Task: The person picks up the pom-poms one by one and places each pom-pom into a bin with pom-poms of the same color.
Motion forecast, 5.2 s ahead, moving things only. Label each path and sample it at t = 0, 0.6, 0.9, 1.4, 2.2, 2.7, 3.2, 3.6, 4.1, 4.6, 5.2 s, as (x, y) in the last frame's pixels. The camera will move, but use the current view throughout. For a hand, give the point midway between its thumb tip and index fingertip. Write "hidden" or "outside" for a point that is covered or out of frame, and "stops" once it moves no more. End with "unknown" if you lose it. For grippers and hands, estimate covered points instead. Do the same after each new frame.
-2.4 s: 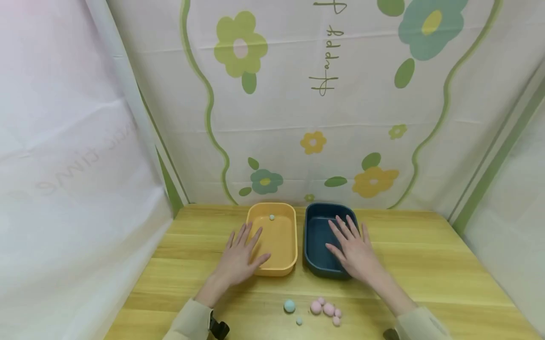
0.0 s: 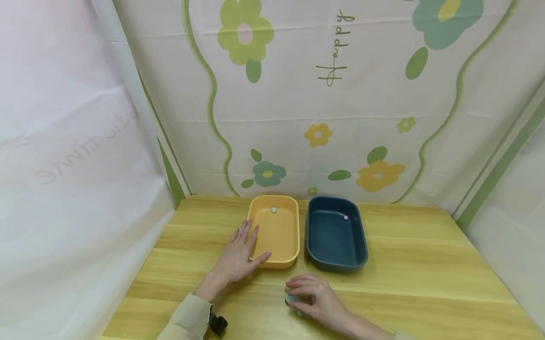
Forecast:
large light blue pom-pom: (290, 297) (290, 299) (291, 298) (292, 293) (295, 281) (295, 272) (293, 263) (294, 250) (296, 238) (291, 225) (286, 218)
right hand: (288, 303) (289, 305) (290, 303) (290, 298) (295, 287) (295, 278) (292, 268) (294, 255) (295, 242) (290, 230) (284, 221)

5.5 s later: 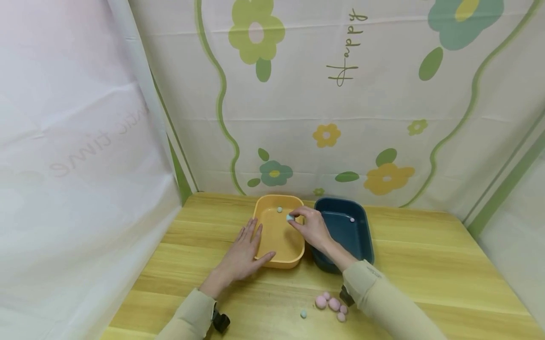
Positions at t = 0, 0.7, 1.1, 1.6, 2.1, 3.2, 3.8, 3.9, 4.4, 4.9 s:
large light blue pom-pom: (290, 217) (295, 234) stops
right hand: (288, 220) (288, 226) (287, 240) (293, 272) (303, 298) (301, 316) (303, 318) stops

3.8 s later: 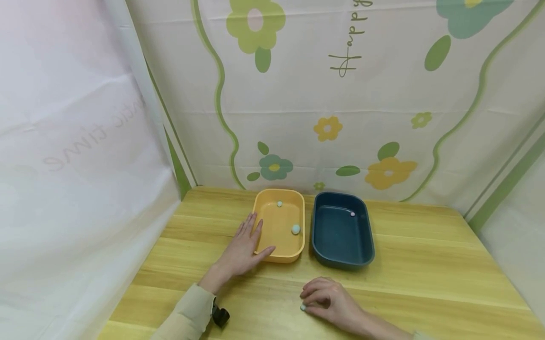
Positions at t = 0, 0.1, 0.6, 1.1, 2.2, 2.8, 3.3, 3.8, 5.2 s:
small light blue pom-pom: (303, 307) (303, 308) (302, 308) (300, 309) (301, 306) (301, 294) (306, 274) (306, 261) (301, 225)
right hand: (302, 312) (303, 313) (301, 316) (299, 315) (300, 309) (302, 297) (305, 280) (306, 265) (300, 228)

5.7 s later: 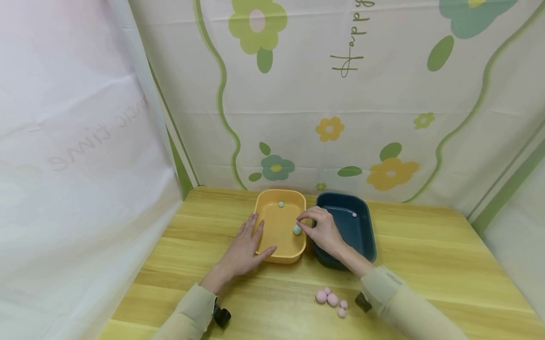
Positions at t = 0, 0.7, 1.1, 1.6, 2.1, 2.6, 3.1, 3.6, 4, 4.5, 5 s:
small light blue pom-pom: (298, 221) (297, 220) (276, 235) stops
right hand: (297, 224) (294, 222) (295, 223) (313, 234) (338, 237) (354, 240) (357, 244) stops

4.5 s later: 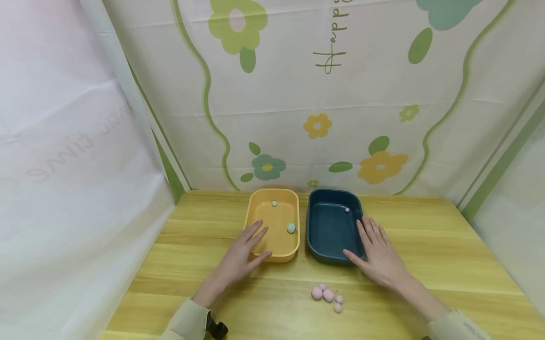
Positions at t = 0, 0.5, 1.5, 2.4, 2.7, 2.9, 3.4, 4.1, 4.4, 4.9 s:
large pink pom-pom: (317, 293) (317, 293) (317, 293) (317, 293) (317, 291) (317, 291) (316, 290) (312, 284) (313, 282) (315, 272)
left hand: (268, 243) (280, 254) (308, 288) (319, 298) (321, 294) (321, 295) (321, 296) (314, 290) (315, 288) (315, 278)

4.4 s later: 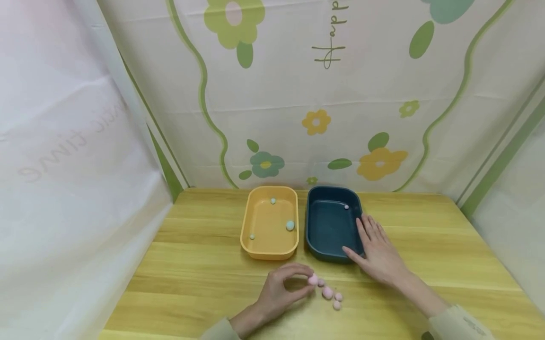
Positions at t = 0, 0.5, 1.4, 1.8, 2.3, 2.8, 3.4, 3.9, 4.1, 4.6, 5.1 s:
large pink pom-pom: (313, 280) (314, 270) (316, 253) (321, 238) (325, 225) (330, 220) (332, 214) (319, 209) stops
left hand: (314, 286) (314, 276) (316, 257) (321, 241) (325, 227) (330, 219) (332, 212) (332, 214) (330, 220) (319, 234) (315, 252)

